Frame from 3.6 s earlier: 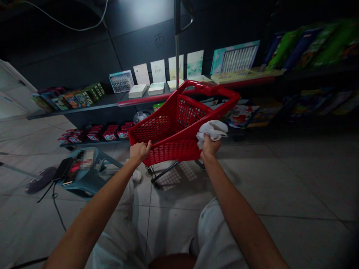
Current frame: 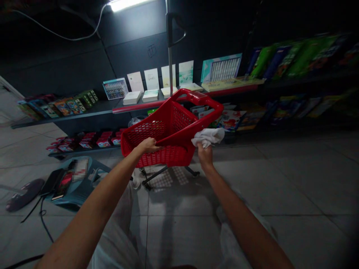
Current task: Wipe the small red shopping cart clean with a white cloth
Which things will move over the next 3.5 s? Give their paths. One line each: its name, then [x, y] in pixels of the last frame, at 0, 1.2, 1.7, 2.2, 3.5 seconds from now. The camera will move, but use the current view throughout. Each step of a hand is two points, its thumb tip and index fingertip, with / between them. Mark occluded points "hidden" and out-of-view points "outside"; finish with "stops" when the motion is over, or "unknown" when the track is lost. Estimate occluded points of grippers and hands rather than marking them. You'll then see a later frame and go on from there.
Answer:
small red shopping cart: [167, 134] [168, 134] [169, 134] [168, 135] [172, 144]
white cloth: hidden hidden [178, 158] [198, 139] [202, 123]
left hand: [162, 147]/[154, 148] [164, 148]/[156, 149] [164, 148]/[155, 149] [164, 148]/[155, 150] [157, 153]/[147, 156]

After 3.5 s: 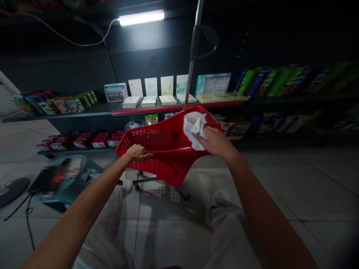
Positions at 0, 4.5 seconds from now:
white cloth: [194, 129] [169, 130]
left hand: [152, 154]/[143, 157] [146, 145]/[143, 144]
right hand: [193, 135]/[198, 133] [175, 144]/[174, 134]

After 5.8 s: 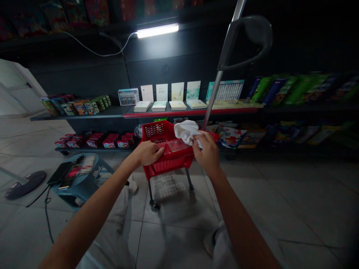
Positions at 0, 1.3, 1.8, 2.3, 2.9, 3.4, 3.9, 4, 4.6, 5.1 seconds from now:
small red shopping cart: [168, 151] [171, 153] [173, 154] [171, 152] [176, 147] [177, 146] [176, 148] [175, 148] [167, 145] [161, 145]
white cloth: [186, 132] [182, 141] [183, 135] [204, 114] [181, 139] [179, 136] [179, 140] [177, 142] [168, 143] [199, 142]
left hand: [164, 149]/[156, 159] [180, 147]/[177, 146] [172, 147]/[172, 145] [159, 143]/[163, 143] [153, 130]/[156, 132] [152, 135]/[157, 130] [145, 132]/[146, 130] [144, 130]/[145, 130] [159, 145]/[155, 145] [151, 152]/[143, 149]
right hand: [194, 141]/[190, 139] [187, 149]/[186, 150] [199, 143]/[193, 142] [202, 138]/[197, 123] [184, 149]/[179, 146] [179, 147]/[174, 139] [180, 151]/[177, 144] [179, 152]/[176, 146] [171, 155]/[167, 147] [202, 151]/[201, 146]

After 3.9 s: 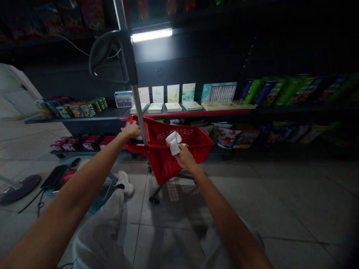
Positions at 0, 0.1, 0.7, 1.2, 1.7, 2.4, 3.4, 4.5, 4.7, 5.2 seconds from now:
small red shopping cart: [171, 149] [170, 149] [160, 147] [153, 147] [159, 150] stops
white cloth: [174, 141] [172, 143] [163, 144] [194, 143] [174, 144] [170, 149] [166, 151] [162, 145] [163, 146] [158, 147]
left hand: [140, 134]/[141, 132] [139, 132]/[140, 132] [154, 147]/[150, 147] [146, 154]/[138, 151] [153, 157]/[149, 151] [156, 156]/[150, 151] [159, 150]/[157, 148] [151, 135]/[154, 136] stops
right hand: [174, 153]/[172, 145] [174, 154]/[171, 147] [166, 156]/[162, 149] [197, 152]/[195, 147] [172, 152]/[170, 152] [174, 148]/[174, 142] [167, 155]/[164, 145] [170, 151]/[170, 140] [171, 148]/[174, 136] [168, 148]/[170, 145]

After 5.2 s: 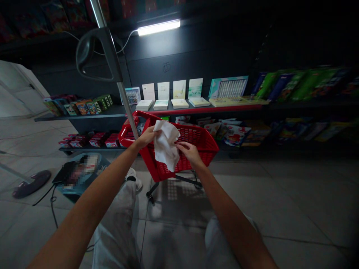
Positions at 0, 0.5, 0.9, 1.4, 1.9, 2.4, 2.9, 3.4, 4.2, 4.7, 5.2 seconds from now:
white cloth: [167, 143] [168, 142] [167, 140] [169, 141] [178, 145] [173, 144] [171, 149] [166, 149] [174, 147] [176, 143] [175, 150]
left hand: [163, 132]/[163, 131] [160, 125]/[163, 128] [160, 124]/[163, 126] [158, 123]/[162, 125] [165, 137]/[168, 131] [154, 132]/[153, 132] [155, 133]/[159, 133] [160, 136]/[161, 130] [158, 133]/[160, 131] [162, 136]/[165, 136] [164, 150]/[169, 146]
right hand: [177, 145]/[179, 142] [176, 145]/[180, 140] [175, 144]/[179, 140] [182, 141]/[183, 139] [200, 135]/[199, 137] [201, 139]/[199, 138] [199, 150]/[195, 151] [185, 150]/[183, 148] [190, 140]/[188, 137] [192, 147]/[188, 144] [183, 155]/[182, 147]

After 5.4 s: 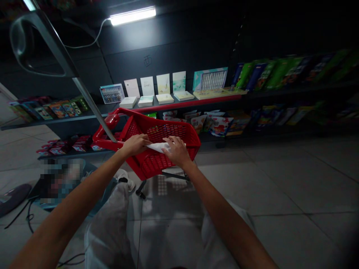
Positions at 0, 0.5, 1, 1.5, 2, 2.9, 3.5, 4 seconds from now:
small red shopping cart: [154, 144] [154, 144] [152, 142] [156, 143] [161, 141] stops
white cloth: [160, 147] [170, 149] [182, 145] [183, 144] [165, 152] [176, 167] [175, 160] [171, 143]
left hand: [147, 147]/[154, 146] [152, 143]/[144, 147] [144, 148]/[133, 147] [153, 148]/[143, 145] [157, 150]/[151, 145] [154, 149]/[149, 145] [160, 144]/[154, 143] [160, 136]/[161, 132]
right hand: [163, 149]/[163, 139] [163, 150]/[158, 143] [190, 147]/[186, 142] [181, 149]/[186, 141] [171, 152]/[165, 152] [186, 164]/[172, 163] [177, 147]/[174, 145] [174, 136]/[172, 138]

